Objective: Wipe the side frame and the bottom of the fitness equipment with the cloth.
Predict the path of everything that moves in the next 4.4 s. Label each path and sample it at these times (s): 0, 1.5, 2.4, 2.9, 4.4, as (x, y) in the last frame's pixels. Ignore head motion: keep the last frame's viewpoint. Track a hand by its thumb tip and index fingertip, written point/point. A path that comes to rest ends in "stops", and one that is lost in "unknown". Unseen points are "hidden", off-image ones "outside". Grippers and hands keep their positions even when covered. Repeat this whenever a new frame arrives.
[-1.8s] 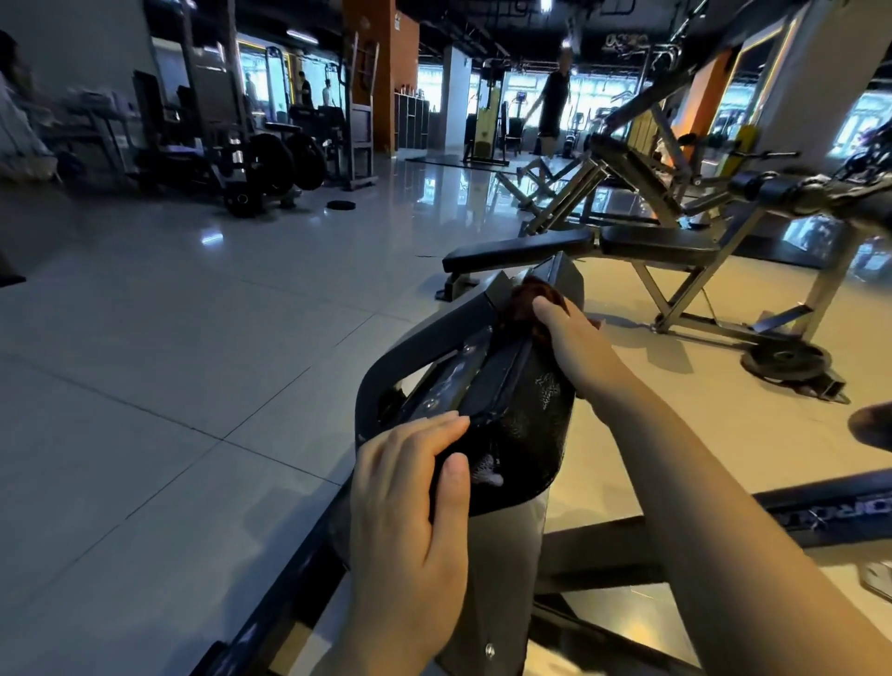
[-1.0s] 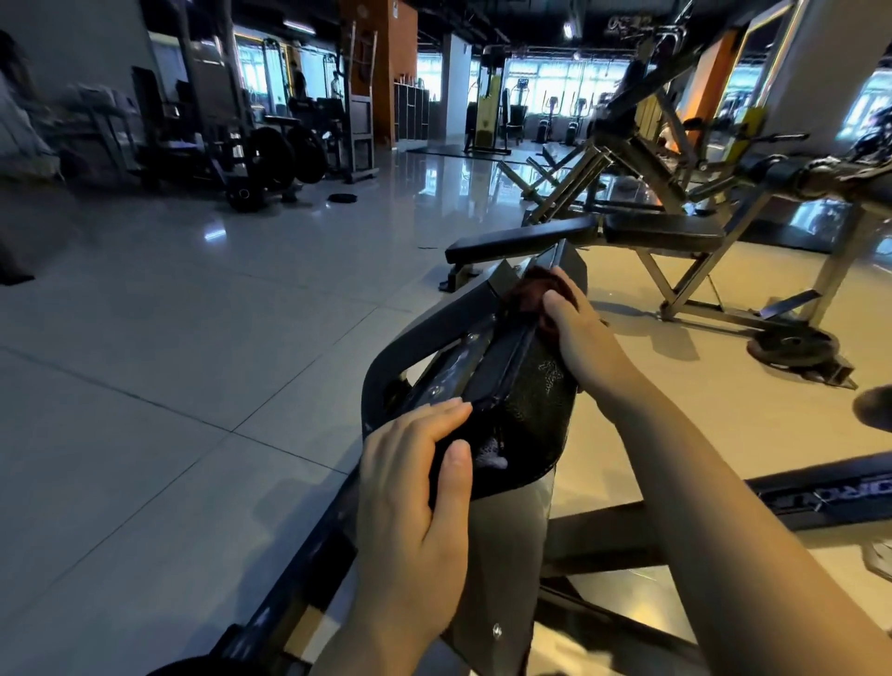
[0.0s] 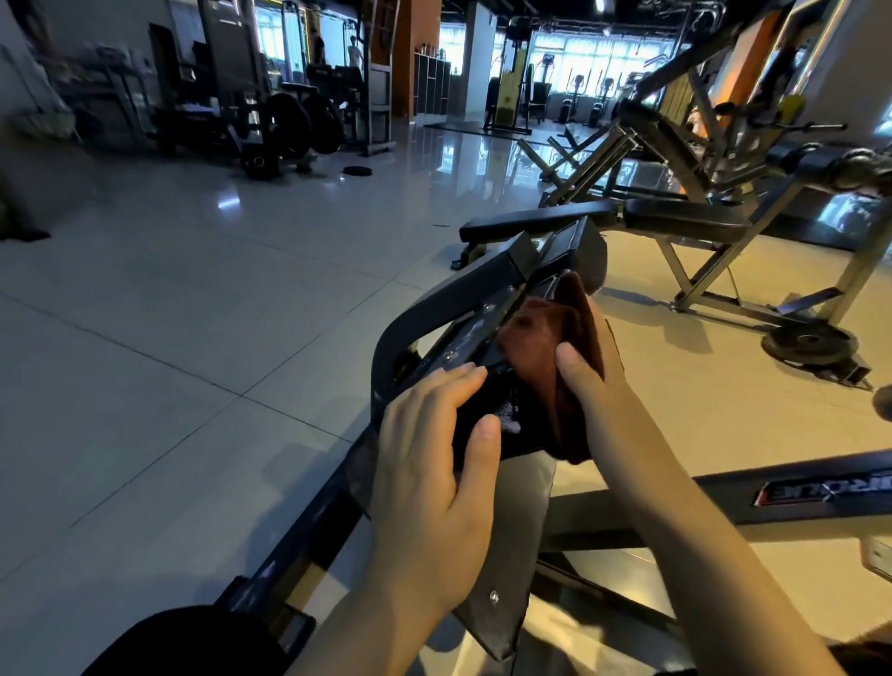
dark reddish-brown cloth: (549, 355) (582, 322) (573, 377) (585, 331) (591, 330)
left hand: (492, 419)/(505, 372) (501, 434)/(487, 362) (501, 428)/(482, 367) stops
right hand: (539, 333)/(544, 288) (573, 310)/(586, 305) (572, 349)/(585, 333) (580, 319)/(589, 313) (591, 313)/(596, 320)

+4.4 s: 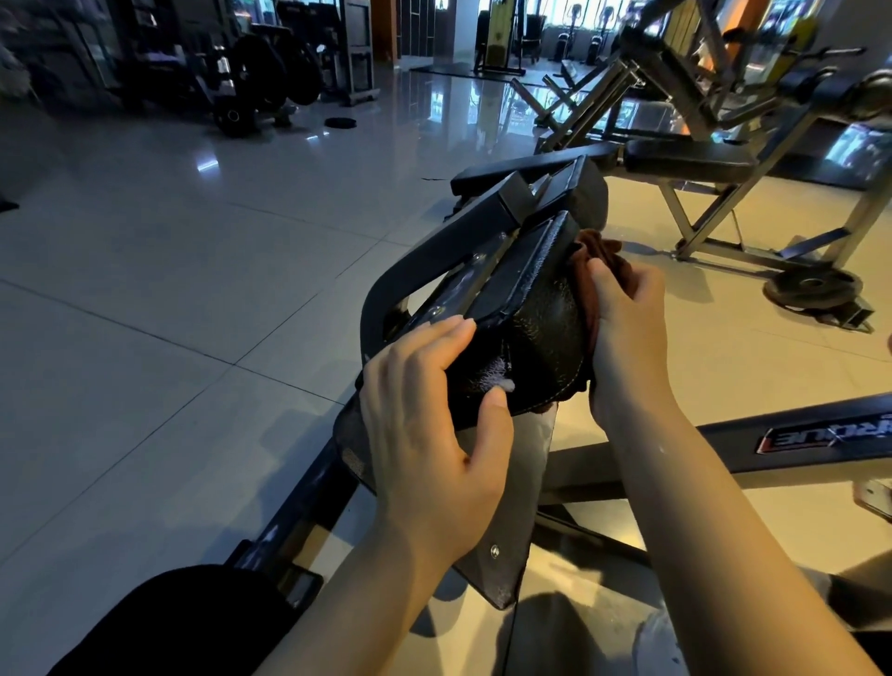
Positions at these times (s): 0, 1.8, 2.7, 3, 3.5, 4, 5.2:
dark reddish-brown cloth: (591, 276) (539, 453) (576, 254) (545, 357) (546, 322) (515, 372) (524, 385)
left hand: (493, 387)/(464, 321) (489, 379)/(465, 315) (479, 393)/(464, 319) (457, 386)/(467, 316) (443, 378)/(467, 318) (399, 362)/(417, 313) (406, 386)/(425, 339)
right hand: (592, 257)/(597, 264) (575, 393)/(577, 389) (570, 230)/(559, 206) (540, 333)/(543, 275) (544, 271)/(527, 229) (483, 375)/(496, 269) (515, 328)/(521, 257)

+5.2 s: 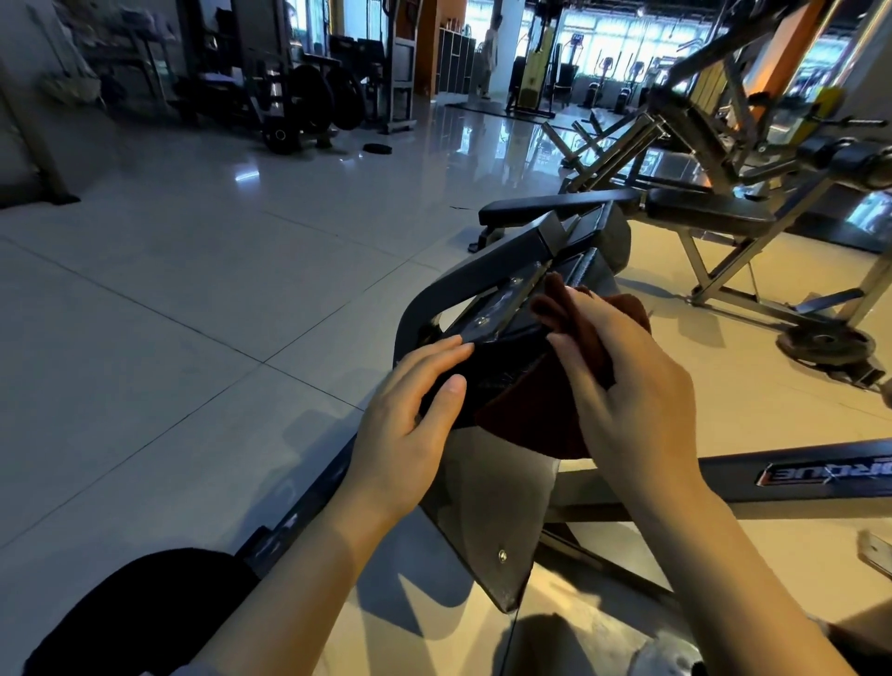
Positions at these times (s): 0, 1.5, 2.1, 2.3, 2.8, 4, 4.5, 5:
dark reddish-brown cloth: (557, 383) (422, 412) (455, 362) (441, 361) (457, 376) (470, 372) (466, 384) (468, 396)
left hand: (461, 376)/(478, 340) (446, 424)/(415, 389) (443, 368)/(438, 334) (448, 367)/(442, 337) (489, 403)/(503, 367) (541, 408)/(571, 382) (524, 401)/(549, 372) (499, 416)/(526, 387)
right hand: (555, 336)/(562, 281) (561, 261)/(517, 237) (550, 271)/(513, 259) (559, 261)/(516, 254) (594, 260)/(533, 251) (579, 284)/(525, 270) (570, 284)/(523, 274) (569, 286)/(522, 277)

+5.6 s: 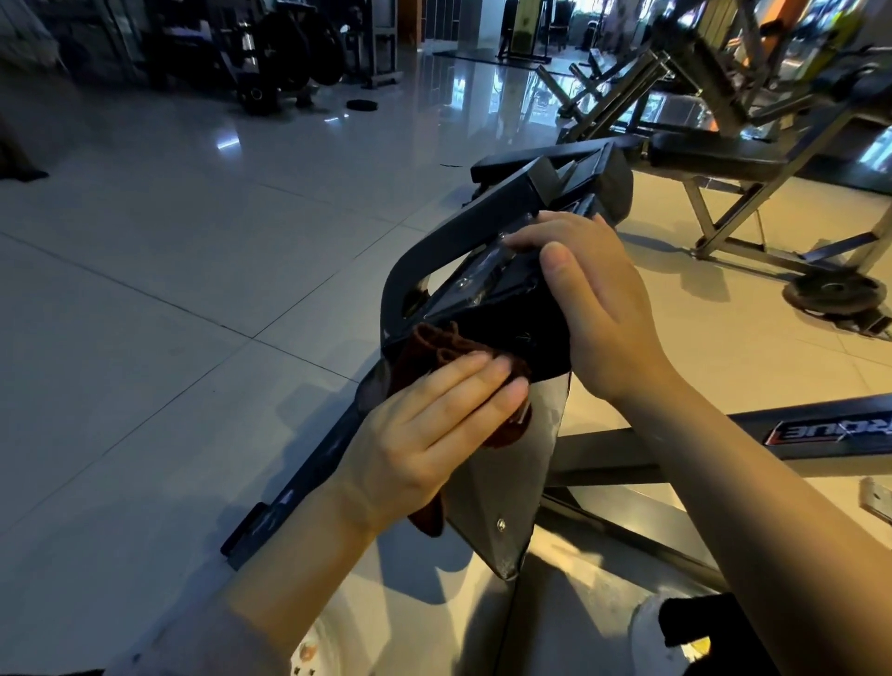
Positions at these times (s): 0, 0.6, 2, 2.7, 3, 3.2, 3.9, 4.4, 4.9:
dark reddish-brown cloth: (449, 383) (449, 411) (580, 559) (604, 562) (588, 569) (595, 561) (597, 543) (587, 619) (551, 593)
left hand: (485, 397)/(514, 367) (469, 419)/(490, 380) (565, 569)/(554, 469) (547, 559)/(524, 551) (521, 521)/(515, 520) (500, 519)/(513, 507) (528, 525)/(527, 503) (487, 517)/(497, 490) (483, 537)/(493, 533)
right hand: (559, 237)/(506, 237) (553, 237)/(506, 246) (588, 455)/(580, 454) (682, 419)/(662, 438) (664, 434)/(658, 460) (701, 429)/(678, 447) (716, 418)/(706, 442) (704, 534)/(675, 544) (744, 514)/(713, 544)

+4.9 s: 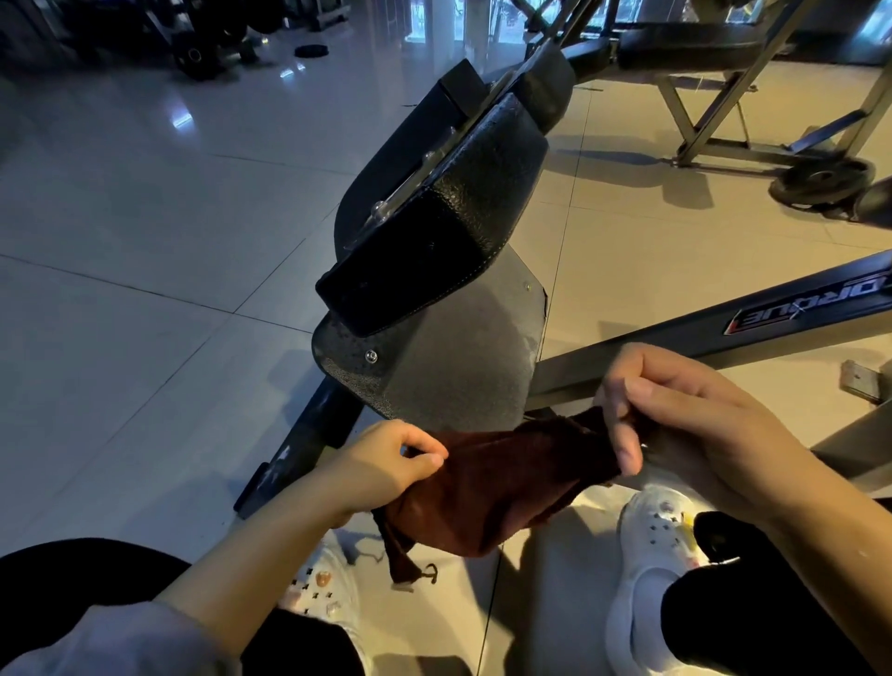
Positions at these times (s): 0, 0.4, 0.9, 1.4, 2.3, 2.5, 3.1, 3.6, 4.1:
dark reddish-brown cloth: (495, 485) (478, 496) (500, 560) (543, 528) (511, 478) (498, 493) (501, 503) (528, 430) (547, 438)
left hand: (444, 453)/(456, 449) (440, 405)/(431, 386) (509, 515)/(522, 493) (505, 493)/(519, 482) (492, 476)/(503, 435) (485, 465)/(487, 448) (517, 486)/(491, 472) (454, 479)/(445, 479) (468, 517)/(439, 523)
right hand: (634, 377)/(621, 414) (546, 474)/(546, 494) (501, 500)/(501, 472) (506, 487)/(505, 467) (499, 412)/(516, 446) (491, 431)/(479, 427) (506, 441)/(486, 436) (610, 334)/(581, 340) (641, 322)/(613, 320)

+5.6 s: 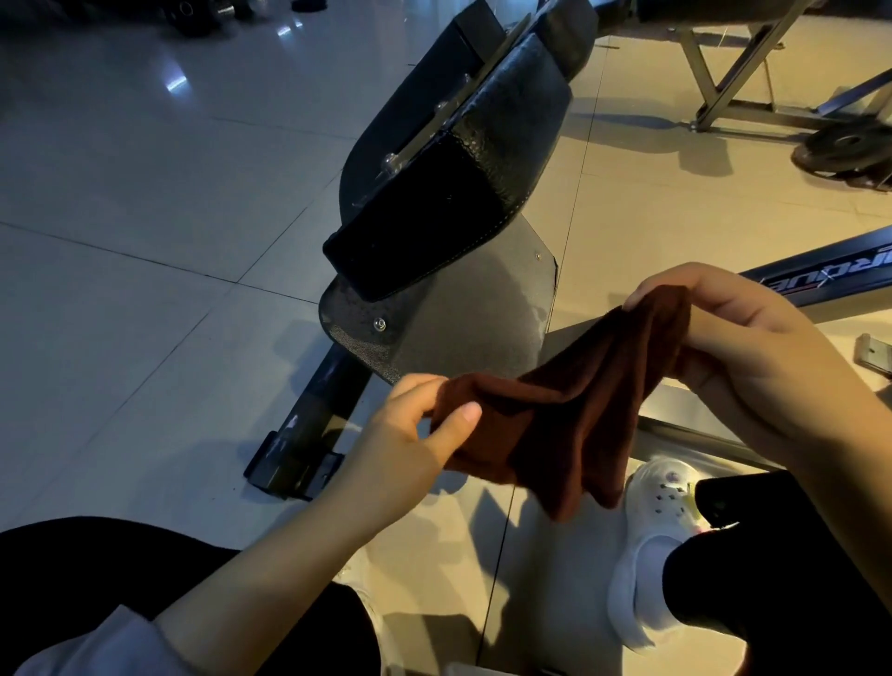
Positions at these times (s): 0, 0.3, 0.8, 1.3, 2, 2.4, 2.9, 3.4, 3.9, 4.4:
dark reddish-brown cloth: (574, 411) (589, 402) (581, 399) (557, 420) (546, 448) (540, 449) (500, 441) (488, 399) (512, 379) (556, 397)
left hand: (481, 399)/(481, 389) (531, 461)/(511, 465) (502, 433)/(511, 426) (509, 481)/(518, 438) (446, 442)/(448, 386) (439, 438)/(450, 412) (410, 413)/(409, 396) (371, 360)/(366, 373) (364, 336)/(358, 388) (422, 431)/(403, 418)
right hand: (662, 315)/(627, 313) (657, 306)/(624, 304) (654, 311)/(623, 306) (607, 325)/(581, 326) (601, 366)/(569, 345) (596, 366)/(582, 353) (597, 438)/(574, 381) (598, 360)/(602, 360) (632, 287)/(623, 327) (652, 261)/(634, 321)

